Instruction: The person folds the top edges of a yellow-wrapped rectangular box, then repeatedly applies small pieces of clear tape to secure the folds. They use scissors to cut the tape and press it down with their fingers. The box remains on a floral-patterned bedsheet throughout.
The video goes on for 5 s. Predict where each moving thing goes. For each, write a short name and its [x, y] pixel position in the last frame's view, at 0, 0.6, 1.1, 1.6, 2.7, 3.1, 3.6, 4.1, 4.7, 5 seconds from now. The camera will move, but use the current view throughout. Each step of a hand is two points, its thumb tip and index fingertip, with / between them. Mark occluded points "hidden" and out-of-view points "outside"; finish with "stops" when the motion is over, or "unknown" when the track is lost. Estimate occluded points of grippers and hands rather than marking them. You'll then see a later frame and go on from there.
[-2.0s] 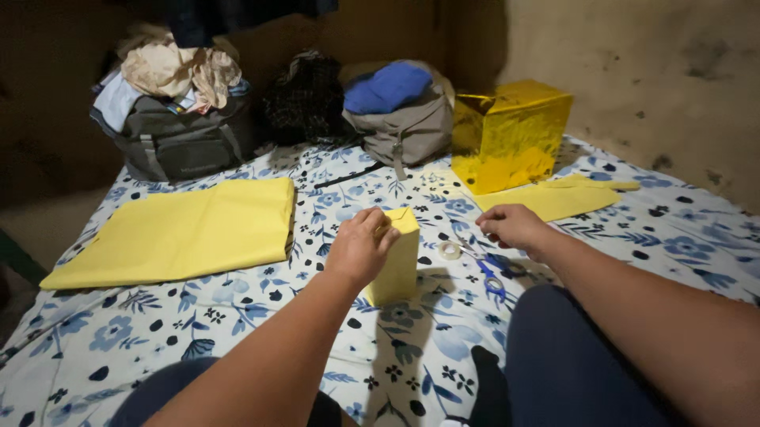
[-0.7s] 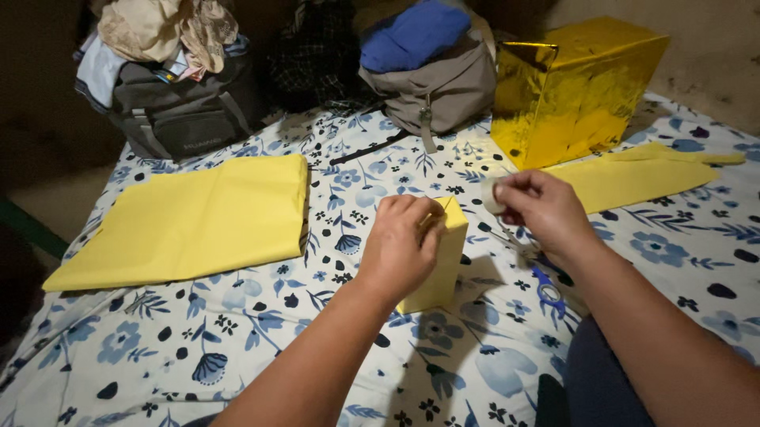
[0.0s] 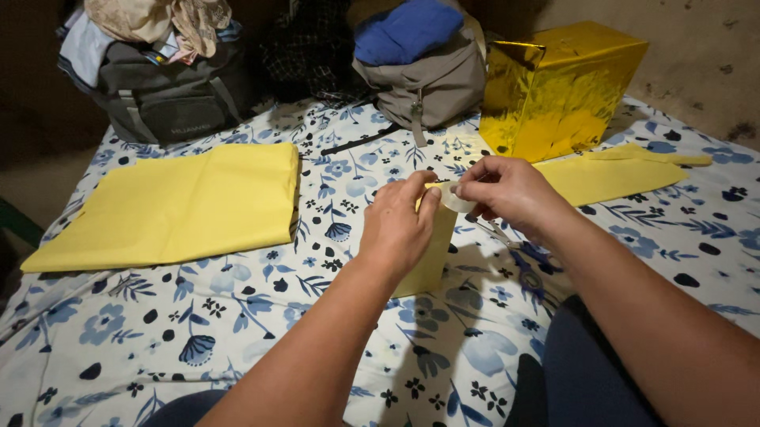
roll of clear tape: [457, 197] [466, 212] [487, 222] [489, 223] [467, 238] [474, 228] [478, 243] [472, 251] stops
blue-handled scissors: [520, 256] [520, 256] [520, 256] [520, 256] [554, 244] [576, 236] [580, 239] [556, 247] [535, 240] [528, 237]
left hand: [436, 190]/[434, 179] [432, 202]/[435, 206] [427, 203]/[432, 205] [437, 204]/[440, 202] [446, 188]/[453, 187] [452, 193]/[457, 192] [453, 205]/[456, 203] [454, 208]/[459, 207] stops
right hand: [458, 190]/[462, 190] [460, 202]/[458, 200] [476, 219]/[464, 204] [482, 222]/[469, 207] [563, 250]/[566, 255] [579, 251]/[593, 257] [589, 264]/[574, 235] [579, 263]/[564, 235] [563, 252]/[551, 231] [558, 249]/[549, 228]

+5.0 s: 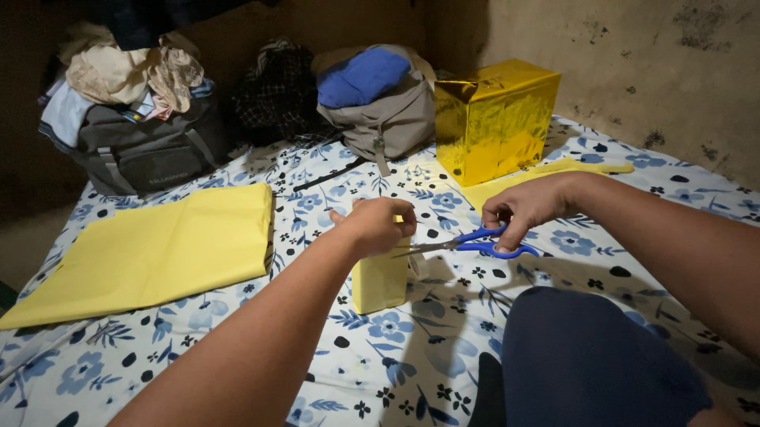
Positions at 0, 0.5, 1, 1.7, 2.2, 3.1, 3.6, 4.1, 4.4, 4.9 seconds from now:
roll of clear tape: [418, 264] [415, 266] [419, 262] [419, 258] [424, 267] [467, 271] stops
blue-handled scissors: [464, 243] [461, 244] [466, 243] [467, 240] [476, 244] [509, 271] stops
left hand: [411, 231]/[414, 229] [408, 232]/[414, 230] [411, 230]/[411, 228] [408, 227]/[407, 230] [406, 228]/[404, 232] [406, 225]/[405, 231] [407, 228]/[405, 231] [409, 234]/[407, 234] [412, 236]/[410, 234] [413, 236]/[391, 208]
right hand: [503, 254]/[497, 237] [496, 252]/[494, 237] [501, 250]/[499, 242] [499, 249]/[500, 241] [516, 252]/[515, 241] [534, 273]/[525, 263] [426, 212]/[436, 233] [417, 213]/[422, 245] [417, 228]/[426, 236] [419, 207]/[425, 213]

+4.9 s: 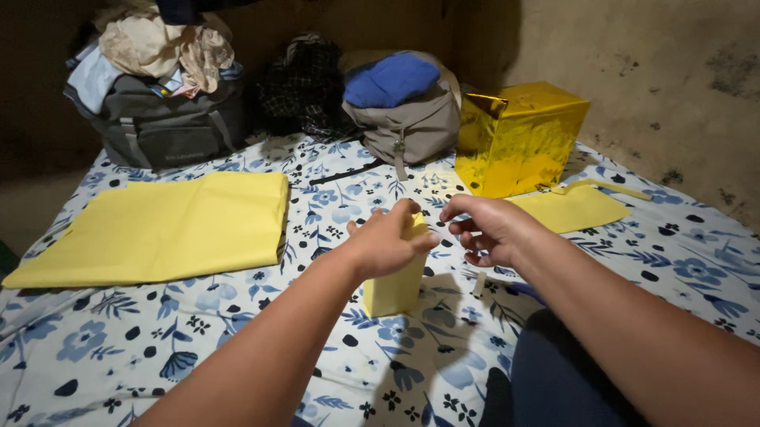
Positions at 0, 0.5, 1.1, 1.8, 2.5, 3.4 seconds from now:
left hand: [436, 241]/[414, 211] [403, 249]/[399, 220] [396, 215]/[410, 214] [400, 220]/[406, 217] [400, 225]/[408, 228] [410, 238]/[408, 228]
right hand: [445, 214]/[450, 220] [419, 216]/[418, 221] [413, 210]/[412, 217] [411, 206]/[411, 213] [427, 215]/[403, 208] [414, 198]/[413, 196]

